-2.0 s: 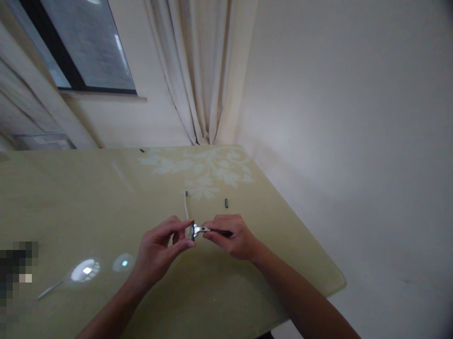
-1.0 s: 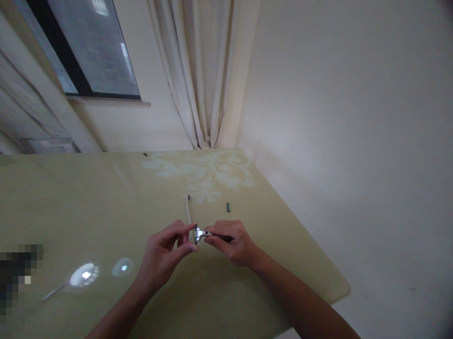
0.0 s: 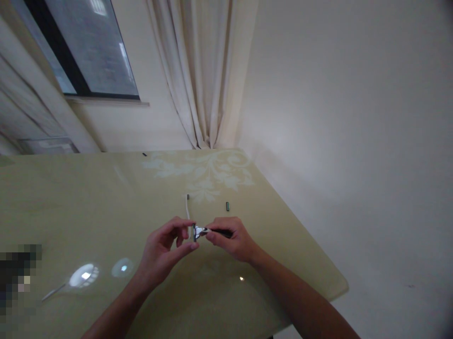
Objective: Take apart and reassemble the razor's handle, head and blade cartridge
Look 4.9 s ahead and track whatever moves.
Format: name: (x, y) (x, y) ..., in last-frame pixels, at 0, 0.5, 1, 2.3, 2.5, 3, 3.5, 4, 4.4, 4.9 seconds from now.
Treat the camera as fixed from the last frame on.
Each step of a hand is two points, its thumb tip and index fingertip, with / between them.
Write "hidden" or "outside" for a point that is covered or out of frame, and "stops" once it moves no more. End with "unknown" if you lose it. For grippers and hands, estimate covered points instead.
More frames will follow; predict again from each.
black and silver razor handle with head: (211, 232) (211, 230) (226, 202) (244, 202) stops
white toothbrush with dark bristles: (188, 213) (188, 213) (188, 213) (229, 196) (247, 193) (242, 190) (218, 210) (223, 205) stops
green-striped blade cartridge: (227, 206) (227, 206) hidden hidden hidden (220, 210) (208, 222) (212, 220) stops
left hand: (196, 241)/(194, 226) (195, 240)/(194, 224) (181, 220)/(180, 214) (221, 215)/(213, 227) (227, 206)/(225, 208) (221, 213)/(217, 209) (212, 226)/(206, 213) (212, 224)/(210, 219) stops
right hand: (206, 237)/(202, 237) (205, 236)/(202, 235) (223, 205)/(220, 207) (226, 194)/(219, 205) (242, 184)/(235, 197) (235, 189)/(230, 197) (207, 219)/(212, 226) (214, 216)/(218, 220) stops

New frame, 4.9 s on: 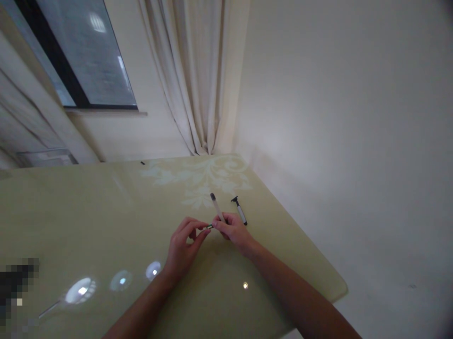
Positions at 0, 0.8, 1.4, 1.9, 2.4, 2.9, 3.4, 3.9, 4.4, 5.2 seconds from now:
white toothbrush with dark bristles: (220, 213) (216, 220) (212, 223) (214, 219) (213, 219) (211, 224) (213, 218) (213, 218) (212, 224) (213, 224)
green-striped blade cartridge: (210, 227) (211, 232) (193, 220) (196, 225) (196, 226) (195, 224) stops
left hand: (208, 229)/(208, 227) (214, 238)/(214, 224) (198, 225)/(196, 212) (200, 230)/(198, 217) (199, 230)/(197, 218) (198, 229)/(197, 216) stops
right hand: (211, 222)/(216, 227) (208, 234)/(209, 235) (216, 223)/(210, 220) (216, 222)/(212, 221) (215, 222)/(211, 222) (213, 225)/(209, 224) (214, 223)/(210, 221) (216, 221)/(212, 220) (214, 225)/(210, 224) (216, 226)/(212, 227)

